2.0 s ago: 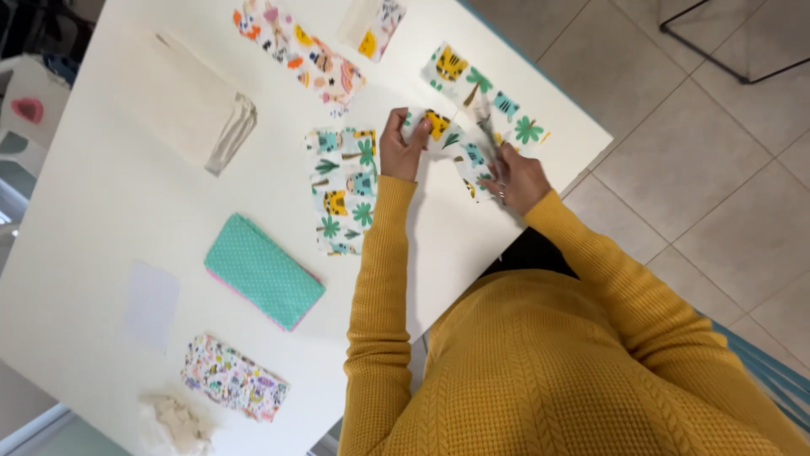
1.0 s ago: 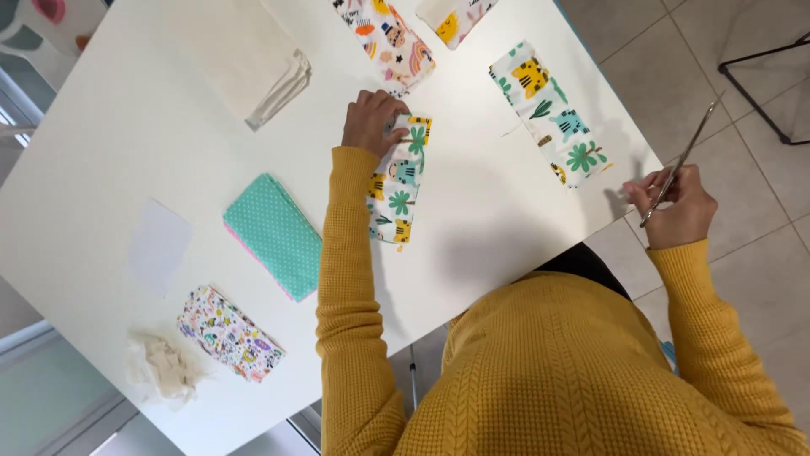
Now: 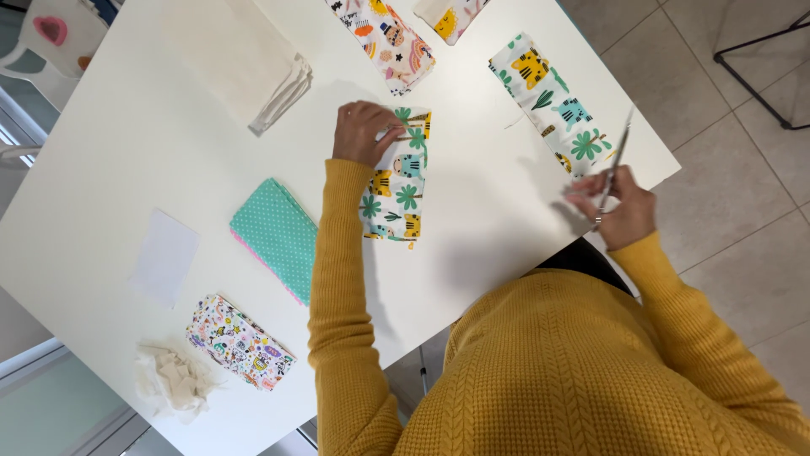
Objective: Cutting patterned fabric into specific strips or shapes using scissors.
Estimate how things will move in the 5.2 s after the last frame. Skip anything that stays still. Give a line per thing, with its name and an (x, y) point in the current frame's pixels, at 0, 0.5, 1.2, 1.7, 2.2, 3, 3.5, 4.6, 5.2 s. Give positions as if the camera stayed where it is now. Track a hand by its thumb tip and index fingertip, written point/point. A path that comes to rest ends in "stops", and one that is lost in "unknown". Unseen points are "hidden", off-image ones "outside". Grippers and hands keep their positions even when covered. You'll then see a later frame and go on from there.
metal scissors: (613, 172) (547, 194) (553, 255) (542, 255) (554, 181) (536, 166) (532, 164) (569, 272) (572, 274)
tiger and palm print fabric piece: (394, 175) (450, 187) (485, 215) (487, 226) (485, 224) (480, 217) (483, 221) (506, 199) (499, 198)
left hand: (403, 131)/(398, 128) (429, 217)/(431, 212) (447, 265)/(450, 267) (444, 274)/(447, 271) (436, 251)/(416, 243) (430, 243)/(419, 240) (423, 237)/(459, 215) (521, 257)/(503, 166) (536, 247)/(488, 169)
right hand: (573, 191)/(593, 189) (511, 206)/(517, 182) (539, 246)/(540, 237) (536, 241)/(537, 238) (533, 210)/(558, 197) (531, 196)/(550, 179) (527, 197)/(550, 178) (579, 308)/(572, 304) (597, 298)/(577, 307)

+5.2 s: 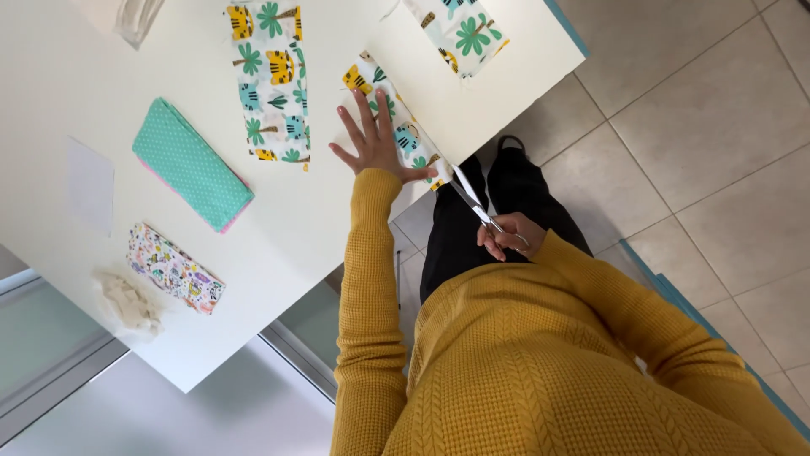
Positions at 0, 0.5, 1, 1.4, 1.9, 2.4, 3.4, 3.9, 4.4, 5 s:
metal scissors: (480, 210) (482, 203) (480, 193) (478, 196) (475, 194) (517, 203) (466, 168) (468, 169) (501, 211) (484, 192)
tiger and palm print fabric piece: (400, 125) (400, 122) (405, 122) (407, 117) (403, 117) (394, 110) (401, 116) (402, 112) stops
left hand: (439, 181)/(379, 91) (441, 176)/(377, 89) (443, 178)/(380, 87) (444, 118)/(380, 74) (409, 147)/(405, 122) (428, 158)/(426, 131) (428, 93)/(390, 60) (415, 85)/(377, 55) (407, 86)/(377, 53) (400, 93)/(376, 56)
right hand: (497, 237)/(486, 245) (497, 231)/(483, 236) (501, 214)/(477, 224) (492, 217)/(475, 223) (490, 215)/(473, 223) (498, 236)/(501, 224) (457, 190)/(463, 184) (460, 193)/(466, 184) (505, 246)/(503, 237) (498, 216)/(475, 220)

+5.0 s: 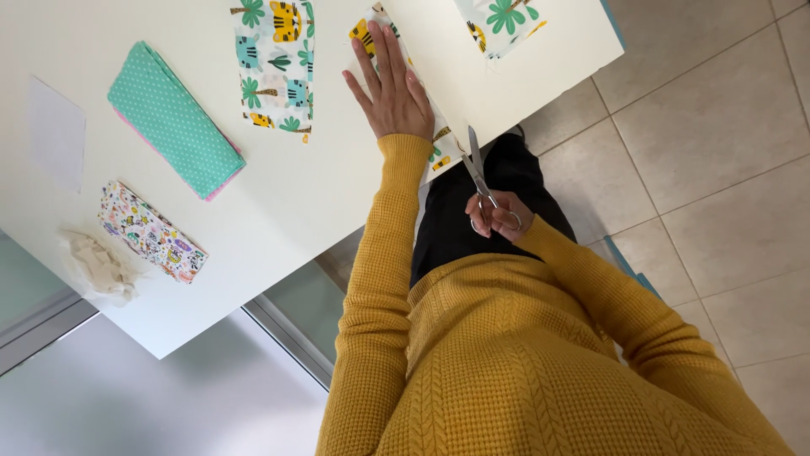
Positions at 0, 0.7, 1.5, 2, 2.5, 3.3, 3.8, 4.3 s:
metal scissors: (481, 185) (482, 184) (479, 182) (474, 179) (474, 183) (468, 180) stops
tiger and palm print fabric piece: (410, 92) (412, 89) (408, 89) (418, 100) (418, 104) (426, 129) (432, 141) (432, 146)
left hand: (405, 72)/(383, 31) (405, 78)/(394, 51) (413, 81)/(384, 47) (421, 99)/(398, 61) (424, 105)/(402, 68) (432, 131)/(411, 93) (437, 146)/(419, 109) (438, 150)/(422, 114)
right hand: (494, 211)/(469, 213) (494, 213)/(485, 217) (485, 212)/(483, 217) (492, 206)/(469, 214) (488, 211)/(473, 217) (479, 210)/(464, 217) (481, 213)/(471, 221) (475, 211)/(467, 219)

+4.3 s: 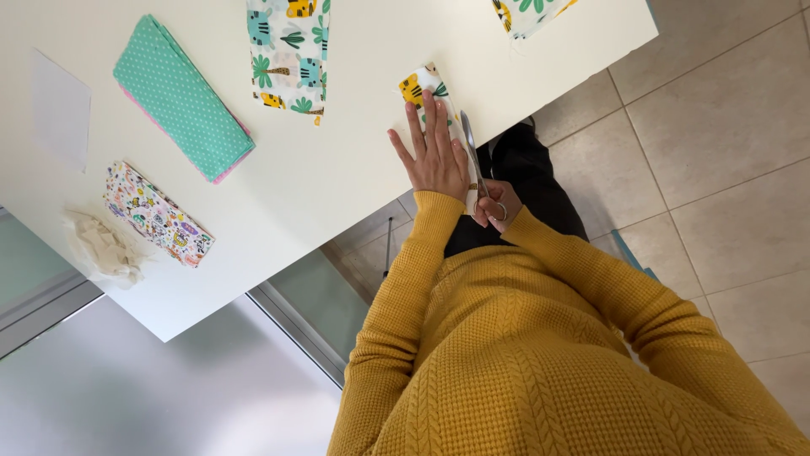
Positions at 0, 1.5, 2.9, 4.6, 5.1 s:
metal scissors: (477, 170) (469, 140) (484, 53) hidden (440, 49)
tiger and palm print fabric piece: (445, 134) (445, 135) (449, 83) outside outside
tiger and palm print fabric piece: (289, 46) (289, 46) (289, 46) (289, 46) (288, 13)
left hand: (451, 139)/(436, 102) (453, 152)/(439, 112) (417, 32)/(400, 7) outside outside
right hand: (486, 202)/(477, 211) (476, 167)/(473, 180) (450, 71)/(474, 49) unknown

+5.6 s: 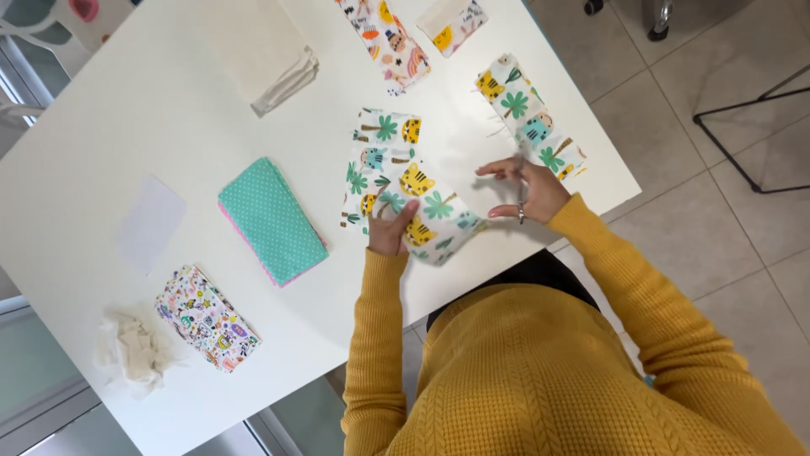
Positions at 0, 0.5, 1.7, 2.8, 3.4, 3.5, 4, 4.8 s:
metal scissors: (521, 196) (531, 179) (542, 227) (531, 250) (558, 275) (559, 275) (552, 253) (543, 257)
tiger and palm print fabric piece: (428, 213) (474, 213) (477, 217) (484, 195) (478, 180) (478, 178) (482, 182) (485, 182)
left hand: (415, 202)/(405, 177) (424, 207)/(416, 191) (425, 230)/(429, 223) (490, 183)/(445, 156) (509, 210)/(463, 136) (511, 215)/(463, 137) (518, 222)/(474, 140) (520, 222)/(478, 141)
right hand: (484, 217)/(501, 184) (510, 214)/(529, 193) (559, 219)/(551, 216) (547, 246)/(530, 228) (560, 303)/(550, 292) (571, 303)/(551, 299) (580, 274)/(541, 282) (562, 276)/(545, 288)

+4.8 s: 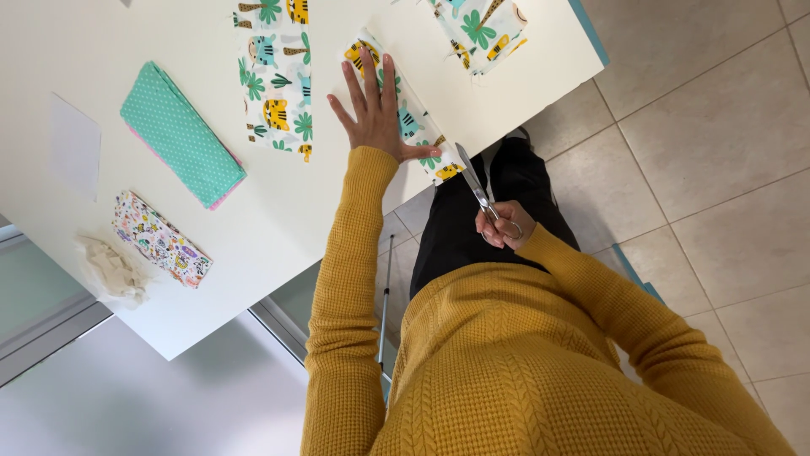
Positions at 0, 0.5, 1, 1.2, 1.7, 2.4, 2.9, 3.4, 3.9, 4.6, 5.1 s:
metal scissors: (481, 196) (479, 205) (470, 192) (467, 189) (469, 193) (462, 179) (457, 180) (456, 174) (456, 175) (451, 168) (452, 168)
tiger and palm print fabric piece: (405, 111) (407, 120) (407, 122) (407, 122) (406, 123) (413, 132) (414, 141) (405, 134) (413, 136) (415, 144) (415, 145)
left hand: (444, 162)/(382, 60) (444, 173)/(387, 71) (445, 172)/(390, 74) (445, 173)/(389, 75) (445, 173)/(389, 75) (447, 182)/(397, 88) (455, 191)/(405, 99) (438, 188)/(372, 106) (420, 145)/(396, 110) (428, 163)/(407, 127) (427, 165)/(407, 129)
right hand: (496, 221)/(484, 230) (502, 225)/(478, 235) (488, 216)/(467, 226) (479, 211)/(464, 223) (475, 217)/(473, 225) (467, 202)/(460, 213) (467, 200)/(458, 213) (461, 198)/(459, 208) (463, 200)/(459, 210) (461, 196)/(451, 204) (456, 196)/(455, 203)

